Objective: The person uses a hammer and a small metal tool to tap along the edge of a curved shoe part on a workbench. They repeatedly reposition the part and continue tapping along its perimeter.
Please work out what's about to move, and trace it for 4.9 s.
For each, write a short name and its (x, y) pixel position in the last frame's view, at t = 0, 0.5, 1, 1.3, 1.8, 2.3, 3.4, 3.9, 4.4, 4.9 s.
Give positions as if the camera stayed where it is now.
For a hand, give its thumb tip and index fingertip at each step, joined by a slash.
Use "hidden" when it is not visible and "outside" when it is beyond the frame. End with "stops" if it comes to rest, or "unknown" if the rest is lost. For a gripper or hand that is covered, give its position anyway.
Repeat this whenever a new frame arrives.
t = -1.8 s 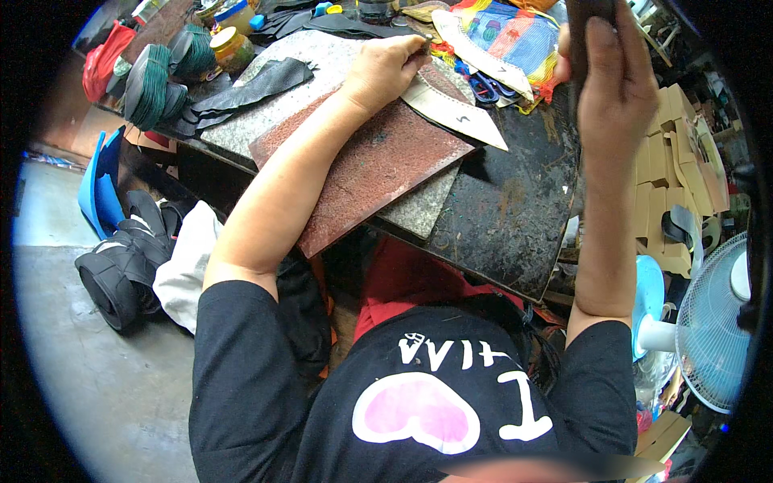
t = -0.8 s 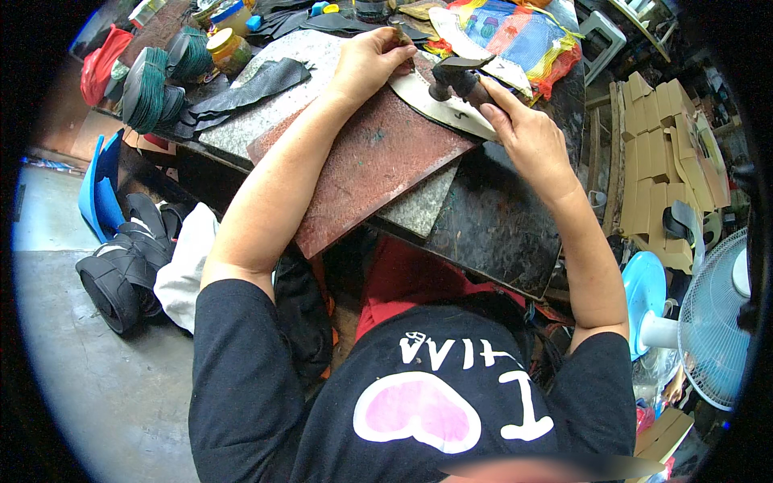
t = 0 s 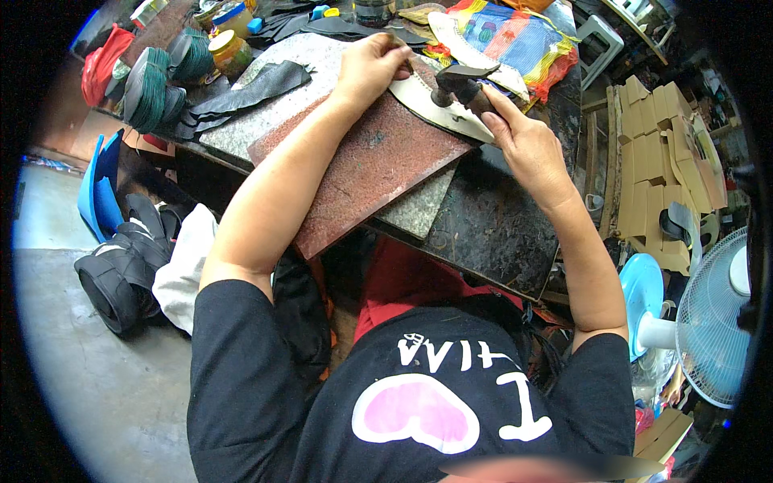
claw hammer with wooden handle: (471, 92) (468, 91) (474, 33) (468, 92) (469, 93) (490, 50) (599, 38) (480, 102) (489, 82) (491, 92)
small metal punch: (400, 47) (403, 46) (427, 49) (407, 51) (402, 47) (428, 51) (430, 52) (391, 46) (417, 52) (424, 51)
left hand: (407, 47)/(406, 47) (414, 53)/(411, 53) (427, 67)/(424, 54) (414, 58)/(411, 53) (415, 57)/(411, 55) (431, 68)/(425, 55) (432, 70)/(428, 57) (408, 51)/(412, 52) (426, 68)/(420, 62) (427, 67)/(419, 56)
right hand: (486, 114)/(486, 87) (486, 117)/(487, 91) (502, 51)/(503, 19) (489, 112)/(486, 85) (486, 117)/(485, 94) (509, 71)/(508, 47) (553, 47)/(548, 14) (495, 124)/(493, 96) (514, 101)/(508, 80) (508, 116)/(505, 91)

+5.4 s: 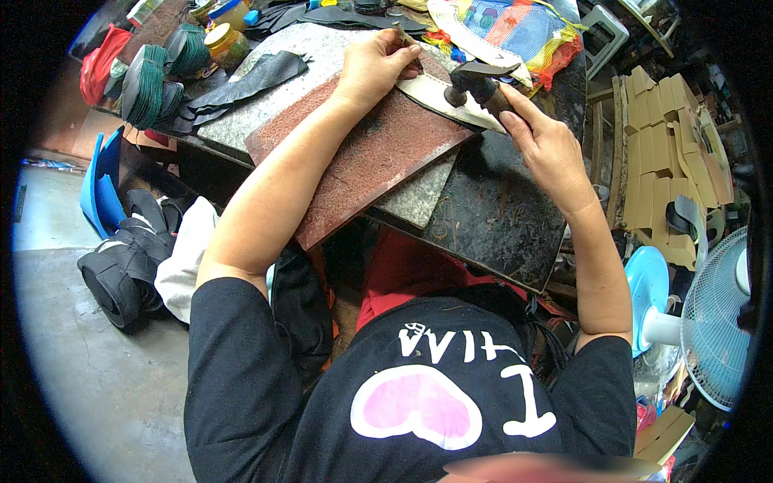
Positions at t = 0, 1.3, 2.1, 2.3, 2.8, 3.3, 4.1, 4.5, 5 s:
claw hammer with wooden handle: (487, 92) (487, 91) (504, 81) (508, 93) (503, 85) (507, 76) (491, 80) (517, 29) (488, 68)
small metal punch: (403, 39) (405, 37) (427, 41) (424, 42) (430, 26) (414, 24) (405, 30) (426, 31) (424, 30)
curved cream shoe pattern template: (438, 97) (439, 95) (446, 98) (445, 96) (441, 74) stops
left hand: (419, 48)/(417, 48) (421, 49)/(419, 50) (432, 59)/(426, 45) (430, 57)/(424, 45) (431, 39)/(427, 27) (424, 35)/(425, 33) (417, 34)/(416, 34) (431, 46)/(424, 37) (427, 41)/(418, 34)
right hand: (507, 116)/(504, 93) (504, 114)/(502, 90) (523, 95)/(521, 70) (523, 114)/(523, 92) (518, 103)/(515, 83) (518, 95)/(513, 77) (507, 100)/(507, 78) (541, 56)/(534, 37) (506, 84)/(505, 61)

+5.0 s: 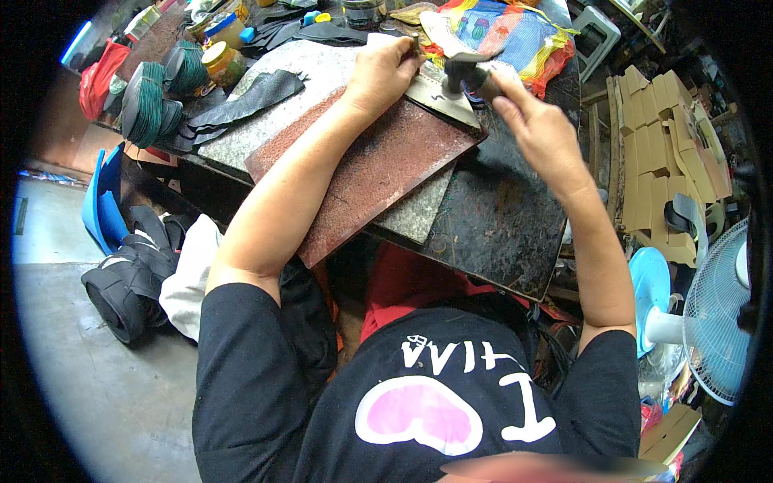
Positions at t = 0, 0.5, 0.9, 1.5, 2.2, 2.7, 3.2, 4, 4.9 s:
claw hammer with wooden handle: (481, 81) (482, 88) (561, 20) (485, 90) (487, 53) (487, 95) (596, 39) (482, 100) (493, 50)
small metal punch: (417, 45) (401, 44) (433, 50) (401, 45) (435, 51) (406, 44) (435, 50) (408, 49) (440, 55)
left hand: (420, 55)/(412, 49) (415, 52)/(413, 50) (434, 65)/(427, 50) (414, 49)/(416, 50) (437, 67)/(432, 52) (415, 49)/(417, 50) (437, 65)/(431, 54) (415, 48)/(417, 52) (442, 74)/(437, 58)
right hand: (499, 97)/(498, 73) (496, 106)/(496, 87) (540, 39)/(532, 1) (499, 109)/(499, 86) (514, 63)/(511, 38) (501, 113)/(501, 89) (576, 49)/(560, 29) (497, 119)/(497, 96) (525, 66)/(519, 45)

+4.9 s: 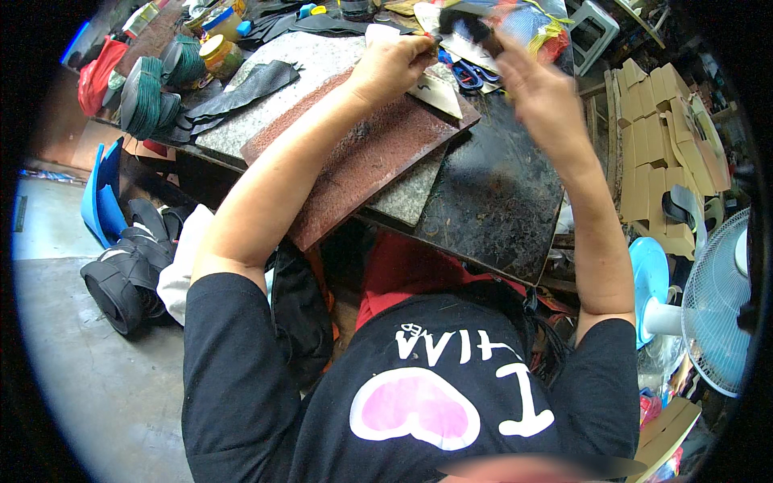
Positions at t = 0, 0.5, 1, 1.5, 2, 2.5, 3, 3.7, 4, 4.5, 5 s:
claw hammer with wooden handle: (482, 35) (481, 87) (481, 85) (502, 48) (480, 90) (481, 86) (504, 54) (482, 88) (622, 62) (485, 93) (487, 88)
small metal punch: (432, 43) (401, 40) (409, 44) (440, 47) (394, 36) (414, 44) (433, 46) (416, 45) (441, 48) (410, 45) (429, 48)
left hand: (435, 62)/(430, 47) (412, 46)/(414, 48) (418, 52)/(416, 53) (437, 61)/(432, 48) (410, 42)/(413, 45) (423, 55)/(419, 52) (435, 63)/(429, 54) (428, 53)/(425, 52) (440, 65)/(440, 54) (422, 46)/(423, 47) (437, 61)/(433, 54)
right hand: (513, 49)/(508, 30) (494, 108)/(496, 86) (499, 104)/(497, 85) (519, 60)/(516, 41) (496, 109)/(495, 88) (501, 101)/(499, 82) (512, 80)/(508, 62) (499, 108)/(499, 90) (596, 48)/(584, 6) (496, 114)/(496, 90) (507, 105)/(505, 82)

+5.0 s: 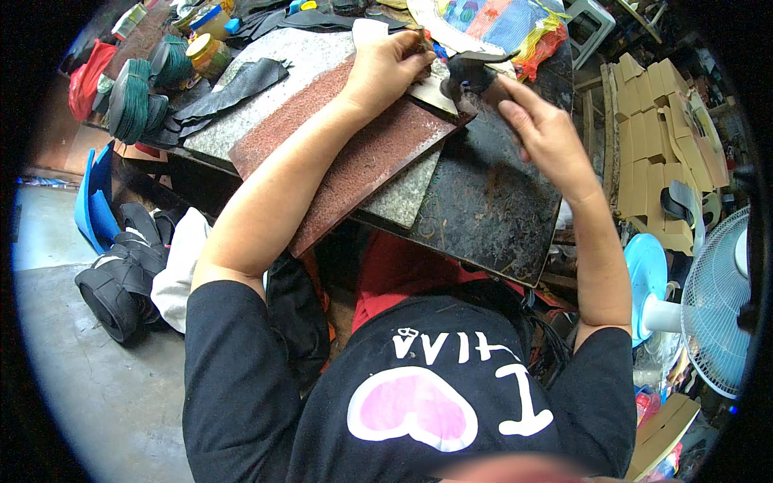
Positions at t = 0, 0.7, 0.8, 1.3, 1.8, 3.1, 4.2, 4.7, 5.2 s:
claw hammer with wooden handle: (484, 83) (481, 89) (484, 88) (491, 81) (539, 32) (486, 92) (531, 95) (536, 120) (540, 151)
small metal punch: (423, 42) (421, 39) (398, 35) (429, 42) (445, 49) (421, 42) (414, 36) (536, 104) (478, 140)
curved cream shoe pattern template: (426, 86) (427, 84) (419, 82) (430, 87) (432, 89) (427, 89) (427, 75) (501, 169) (498, 203)
left hand: (432, 56)/(427, 49) (430, 49)/(427, 47) (419, 40)/(422, 44) (437, 59)/(433, 54) (446, 65)/(443, 56) (436, 56)/(433, 51) (430, 45)/(429, 44) (525, 119)/(522, 113) (473, 163)/(466, 155)
right hand: (506, 101)/(503, 77) (499, 108)/(498, 84) (498, 108)/(497, 88) (512, 95)/(510, 74) (562, 62)/(555, 25) (500, 111)/(498, 90) (545, 127)/(548, 96) (520, 165)/(521, 186) (544, 212)/(553, 197)

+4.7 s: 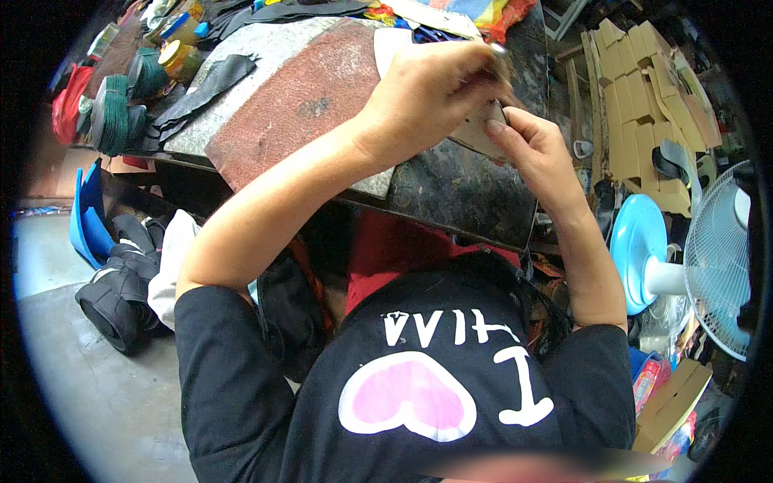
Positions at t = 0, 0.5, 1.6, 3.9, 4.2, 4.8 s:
claw hammer with wooden handle: (506, 79) (513, 108) stops
small metal punch: (498, 58) (441, 100) (426, 128) (403, 166) (365, 135) (357, 119)
curved cream shoe pattern template: (473, 130) (476, 166) (436, 109) (472, 83) (501, 90) (501, 90)
curved black leather shoe piece: hidden hidden (440, 127) (452, 195) (447, 192) (443, 195)
left hand: (488, 73)/(484, 69) (438, 123)/(431, 117) (453, 159)/(424, 147) (419, 194)/(393, 179) (383, 159)/(360, 139) (364, 143)/(349, 130)
right hand: (491, 123)/(496, 145) (527, 173)/(535, 158) (479, 161)/(476, 143) (490, 112)/(497, 103) (522, 179)/(542, 184) (528, 201)/(540, 198)

